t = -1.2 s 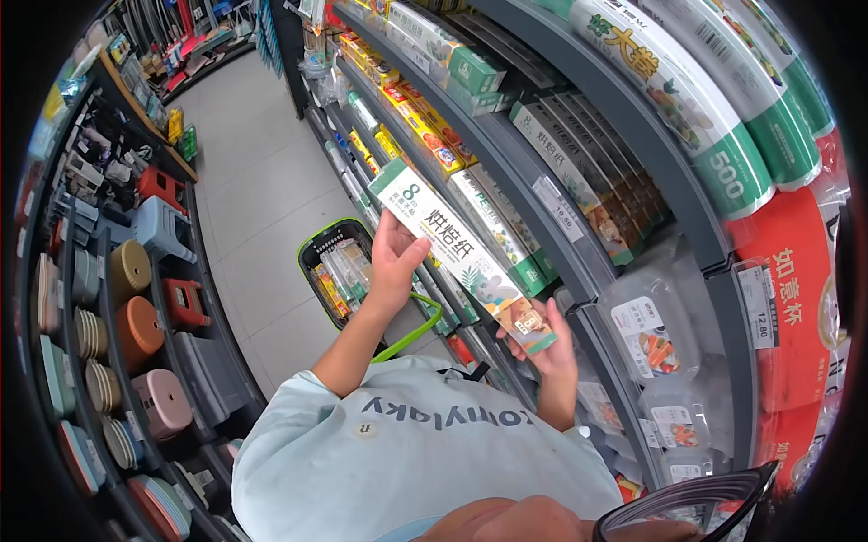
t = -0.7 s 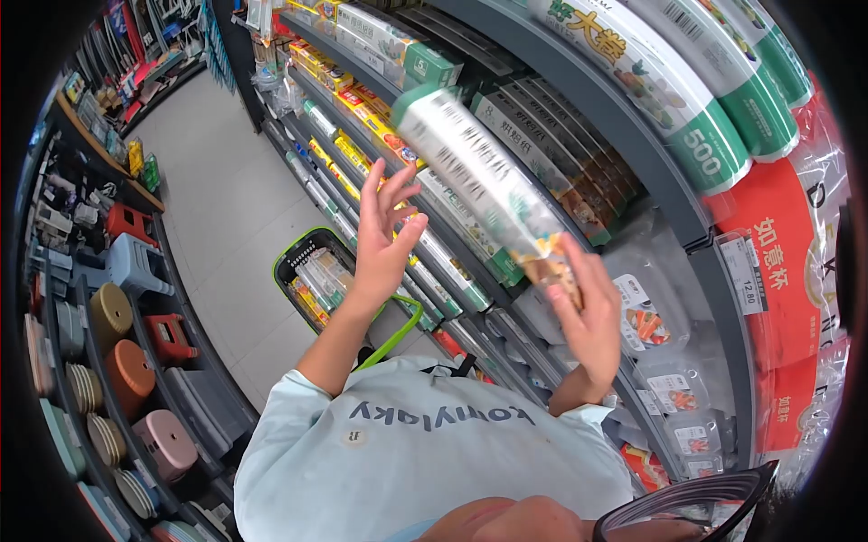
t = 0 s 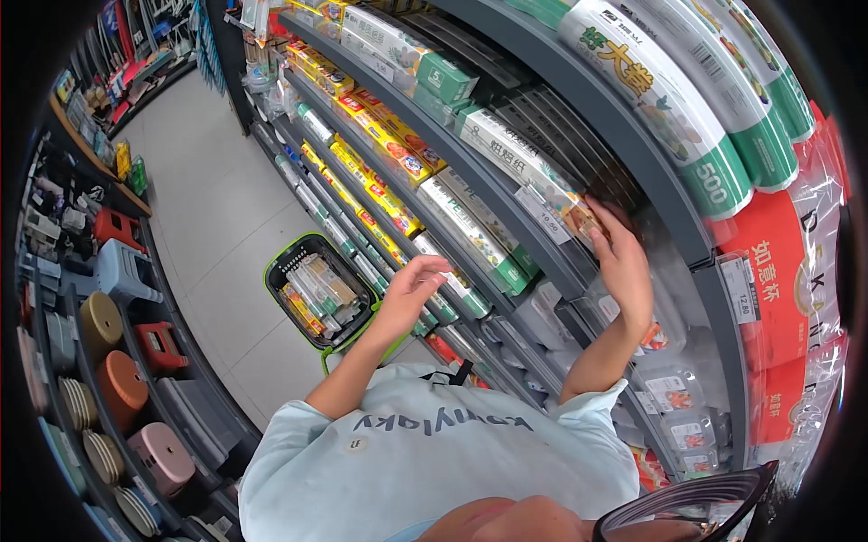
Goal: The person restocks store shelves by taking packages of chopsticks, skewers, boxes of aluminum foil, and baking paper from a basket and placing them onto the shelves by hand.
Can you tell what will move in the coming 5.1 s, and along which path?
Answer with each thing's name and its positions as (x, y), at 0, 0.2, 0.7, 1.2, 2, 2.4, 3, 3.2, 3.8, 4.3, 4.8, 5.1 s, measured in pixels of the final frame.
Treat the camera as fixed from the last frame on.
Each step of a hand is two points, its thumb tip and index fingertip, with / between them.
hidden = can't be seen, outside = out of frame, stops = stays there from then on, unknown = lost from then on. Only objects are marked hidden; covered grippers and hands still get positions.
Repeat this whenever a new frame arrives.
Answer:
black and green wheeled shopping basket: (320, 293) (320, 293) (320, 293) (320, 293) (319, 288) (316, 291) (312, 294) (311, 295) (296, 287) (286, 273) (280, 260) (274, 250)
left hand: (440, 280)/(446, 265) (428, 277)/(435, 264) (405, 282)/(412, 271) (406, 282)/(416, 275) (402, 327)/(395, 317) (392, 359)/(383, 346) (381, 369)/(377, 360) (380, 371)/(376, 362) (365, 371)/(366, 368) (358, 351)/(362, 346) (359, 338)/(362, 331) (352, 333)/(354, 326)
right hand: (595, 229)/(593, 203) (594, 223)/(595, 201) (600, 113)/(616, 98) (577, 112)/(598, 84) (531, 89)/(553, 72) (427, 78)/(422, 47) (344, 115)/(345, 66) (321, 274)/(308, 249) (390, 357)/(389, 348) (386, 334)/(388, 328) (387, 317)/(388, 314) (377, 317)/(378, 311)

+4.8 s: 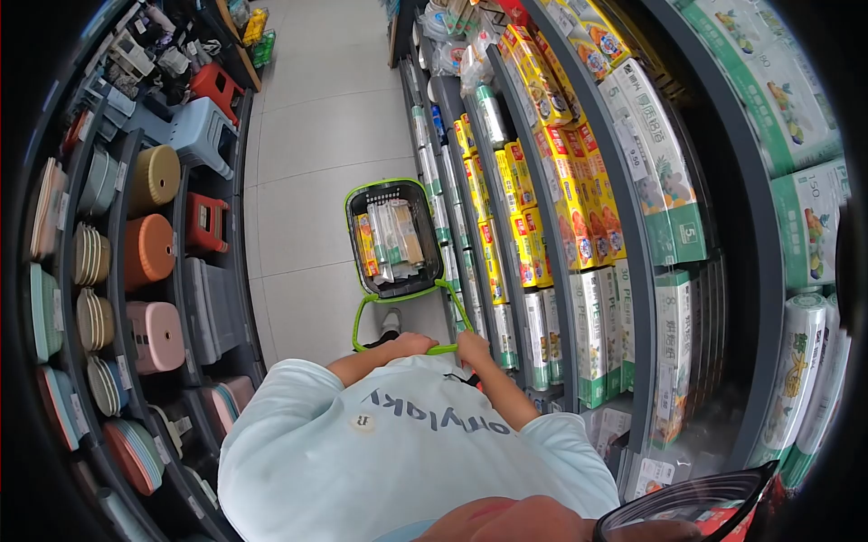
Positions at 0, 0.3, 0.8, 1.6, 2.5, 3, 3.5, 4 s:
black and green wheeled shopping basket: (392, 240) (390, 225) (378, 197) (369, 149) (380, 101) (375, 83) (361, 55) (358, 34)
left hand: (430, 358)/(436, 350) (426, 348)/(430, 340) (394, 314)/(395, 307) (357, 279)/(353, 275) (354, 194)/(349, 194) (358, 167)/(348, 170) (332, 124)/(326, 129) (328, 91)/(320, 99)
right hand: (462, 347)/(464, 343) (453, 340)/(456, 334) (417, 311)/(431, 302) (380, 248)/(379, 238) (400, 195)/(407, 198) (397, 172)/(405, 175) (370, 118)/(381, 123) (357, 89)/(374, 95)

